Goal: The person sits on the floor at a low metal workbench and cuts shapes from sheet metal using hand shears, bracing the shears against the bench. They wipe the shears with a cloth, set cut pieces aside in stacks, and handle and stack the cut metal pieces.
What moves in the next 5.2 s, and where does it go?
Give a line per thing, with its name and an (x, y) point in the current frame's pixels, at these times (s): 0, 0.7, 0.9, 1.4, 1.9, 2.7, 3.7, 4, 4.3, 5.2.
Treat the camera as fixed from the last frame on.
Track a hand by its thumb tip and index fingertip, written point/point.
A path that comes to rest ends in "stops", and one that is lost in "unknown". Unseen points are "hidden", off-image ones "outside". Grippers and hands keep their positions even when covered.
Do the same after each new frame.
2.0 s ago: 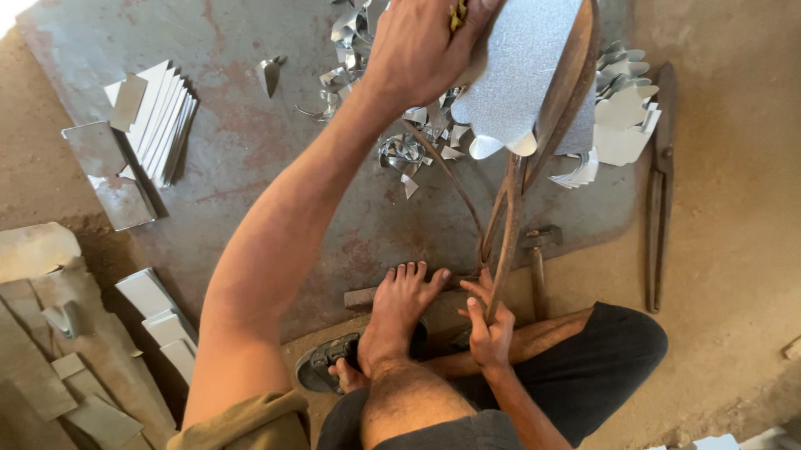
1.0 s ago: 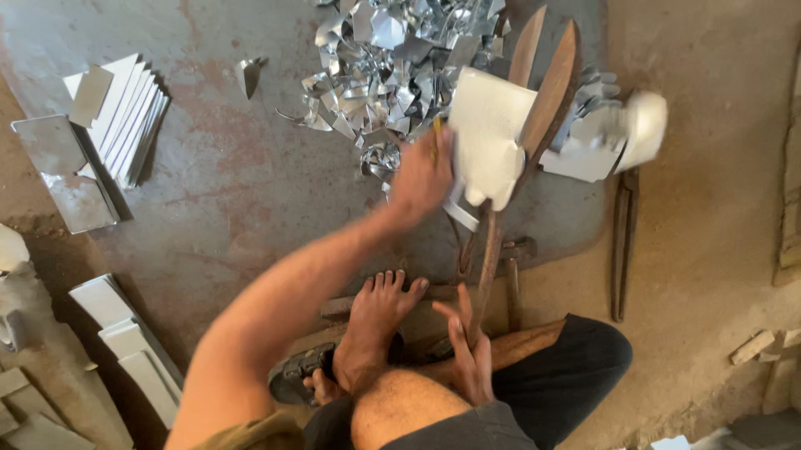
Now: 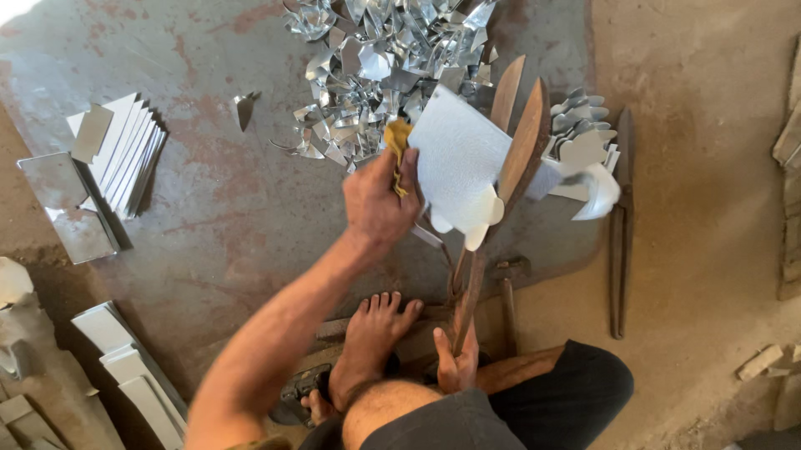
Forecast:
large rusty hand shears: (488, 225) (481, 230) (481, 228) (476, 233) (480, 206) (487, 212) (481, 207) (478, 202) (482, 205) (481, 212)
scalloped sheet metal piece: (457, 162) (456, 186) (458, 186) (448, 185) (423, 191) (455, 141) (453, 136) (457, 135) (447, 127) (447, 152)
yellow cloth: (398, 150) (402, 198) (402, 191) (392, 186) (361, 186) (440, 74) (438, 75) (425, 52) (348, 114) (357, 127)
left hand: (419, 149)/(408, 164) (417, 195)/(419, 206) (413, 186)/(415, 197) (408, 185)/(406, 196) (376, 187)/(381, 195) (461, 84)/(423, 77) (460, 86)/(413, 80) (418, 68)/(415, 39) (327, 64)/(364, 66) (386, 113)/(384, 126)
right hand: (440, 330)/(463, 299) (444, 351)/(462, 322) (439, 337)/(458, 306) (447, 321)/(477, 291) (446, 320)/(485, 291) (447, 373)/(431, 370) (440, 339)/(453, 310) (444, 305)/(457, 282) (441, 307)/(458, 281) (440, 331)/(458, 298)

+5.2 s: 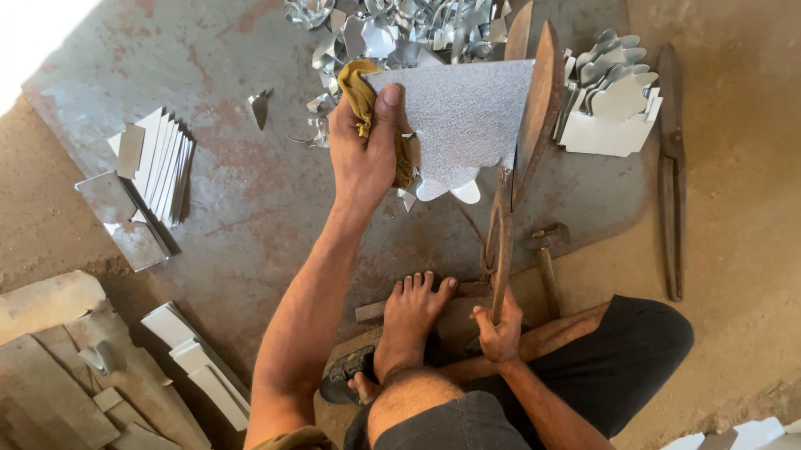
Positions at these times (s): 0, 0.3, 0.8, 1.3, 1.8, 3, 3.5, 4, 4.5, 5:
large rusty hand shears: (508, 181) (508, 178) (512, 175) (518, 177) (516, 169) (510, 170) (511, 176) (510, 179) (518, 190) (527, 192)
scalloped sheet metal piece: (461, 122) (461, 115) (476, 109) (477, 109) (495, 86) hidden hidden (492, 113) (515, 119) (527, 118)
yellow cloth: (365, 110) (363, 102) (412, 124) (386, 112) (449, 16) hidden hidden (458, 44) (459, 128) (475, 124)
left hand: (392, 90)/(394, 105) (389, 88)/(391, 106) (429, 89)/(440, 99) (411, 91)/(409, 118) (492, 8)/(463, 16) unknown
right hand: (478, 307)/(494, 272) (478, 299)/(490, 268) (500, 385)/(501, 349) (495, 330)/(494, 294) (477, 313)/(495, 276) (479, 298)/(490, 270) (487, 352)/(485, 320) (479, 298)/(505, 264) (480, 293)/(502, 250) (483, 292)/(503, 249)

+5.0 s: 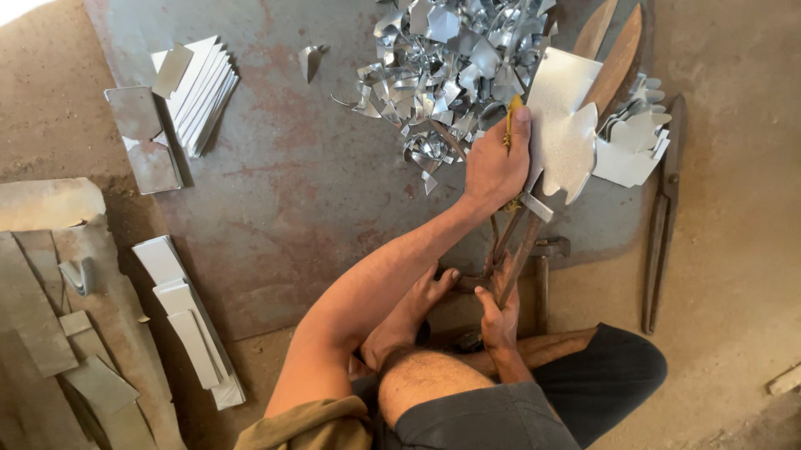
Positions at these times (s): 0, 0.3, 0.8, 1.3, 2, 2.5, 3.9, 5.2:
large rusty hand shears: (541, 200) (556, 197) (563, 195) (544, 211) (534, 211) (532, 203) (539, 198) (539, 198)
scalloped sheet metal piece: (561, 125) (576, 124) (576, 134) (566, 146) (548, 166) (541, 158) (395, 239) (574, 216)
yellow cloth: (511, 122) (516, 119) (517, 125) (511, 130) (497, 158) (492, 153) (385, 180) (537, 77)
left hand: (524, 110)/(528, 131) (528, 110)/(534, 121) (530, 114)/(535, 133) (525, 127)/(530, 137) (509, 155)/(512, 166) (506, 149)/(508, 157) (403, 199)/(359, 189) (588, 49)/(557, 77)
right hand: (480, 290)/(505, 253) (483, 290)/(509, 252) (476, 289)/(510, 257) (479, 283)/(503, 246) (475, 295)/(502, 263) (478, 295)/(500, 261) (454, 272)/(450, 239) (588, 267)/(566, 258)

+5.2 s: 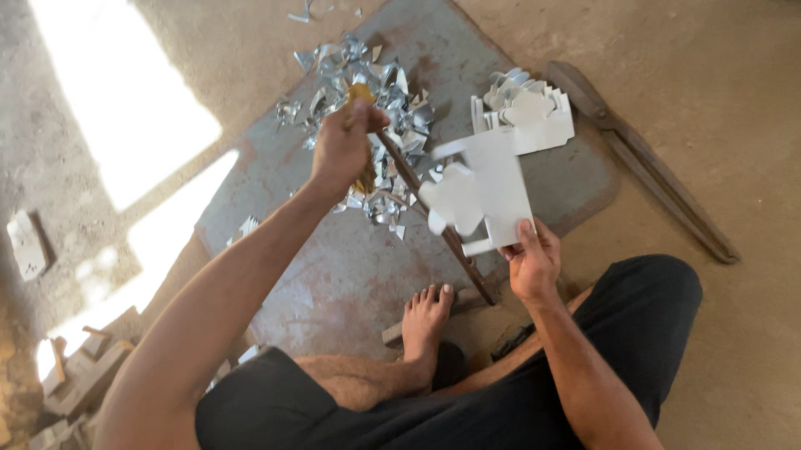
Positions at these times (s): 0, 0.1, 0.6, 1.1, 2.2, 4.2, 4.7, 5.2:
large rusty hand shears: (419, 194) (419, 194) (419, 194) (419, 194) (438, 168) stops
scalloped sheet metal piece: (486, 190) (502, 176) (468, 201) (438, 220) (383, 121) hidden (495, 110) (497, 110)
yellow cloth: (363, 131) (368, 142) (410, 201) (388, 226) (345, 141) hidden (513, 42) (521, 42)
left hand: (367, 103)/(385, 123) (358, 100)/(388, 119) (443, 201)/(402, 148) (394, 203)/(390, 209) (338, 122)/(349, 130) unknown
right hand: (528, 221)/(509, 224) (531, 222)/(514, 219) (483, 253)/(470, 253) (462, 268)/(455, 270) (484, 327)/(480, 334) (484, 320)/(475, 310) stops

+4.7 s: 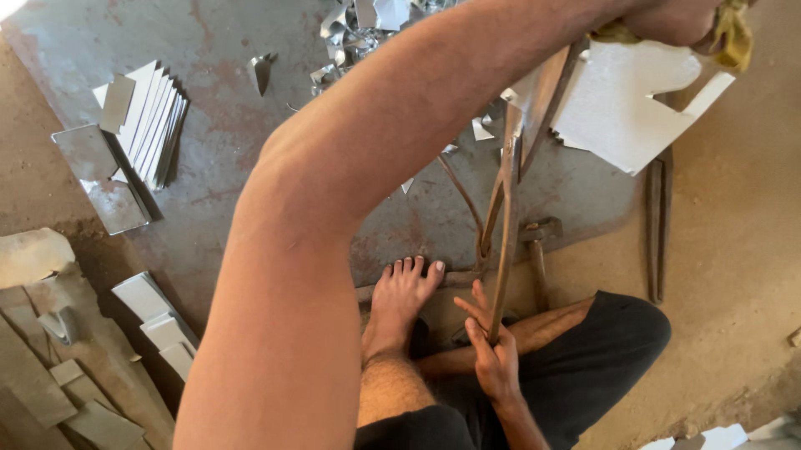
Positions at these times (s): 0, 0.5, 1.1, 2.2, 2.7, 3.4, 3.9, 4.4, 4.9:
scalloped sheet metal piece: (626, 106) (627, 107) (626, 114) hidden (461, 85) (463, 90) stops
yellow cloth: (728, 37) (739, 45) (745, 58) hidden (425, 1) outside outside (445, 6) (455, 4)
left hand: (674, 67)/(656, 46) (680, 74)/(663, 51) (698, 75)/(684, 53) unknown
right hand: (470, 321)/(458, 301) (471, 324)/(457, 306) (470, 305)/(458, 290) (468, 316)/(454, 303) (472, 310)/(460, 297) (478, 322)/(475, 295) (480, 327)/(464, 309) (479, 328)/(459, 315) (479, 328)/(459, 314)

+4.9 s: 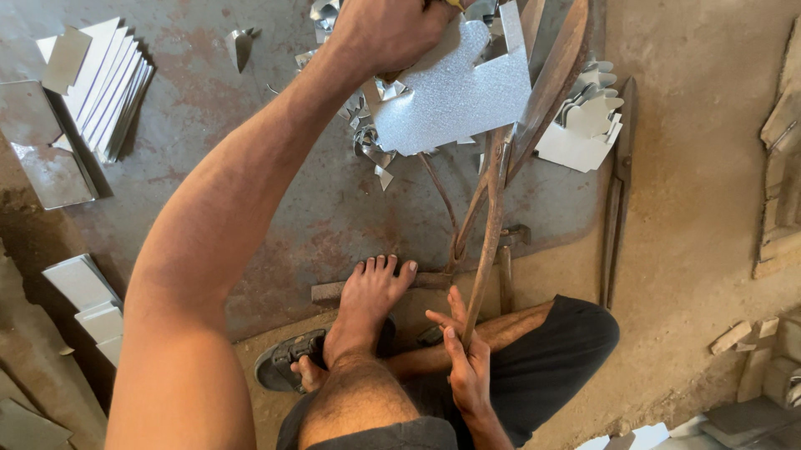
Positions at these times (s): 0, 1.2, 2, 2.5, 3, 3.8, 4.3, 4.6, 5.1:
large rusty hand shears: (502, 156) (497, 168) (494, 148) (494, 152) (494, 157) (489, 159) (482, 161) (480, 138) (514, 123)
scalloped sheet metal piece: (456, 94) (458, 98) (538, 44) (587, 10) hidden hidden hidden hidden (293, 116)
yellow cloth: (453, 5) (454, 6) (554, 90) (604, 133) (647, 134) (647, 148) (550, 126) (462, 105) (203, 43)
right hand: (450, 329)/(430, 315) (441, 308)/(430, 292) (442, 313)/(430, 297) (443, 318)/(429, 302) (441, 325)/(427, 311) (438, 308)/(430, 289) (439, 299)/(428, 286) (434, 297)/(423, 287) (454, 272)/(477, 230)

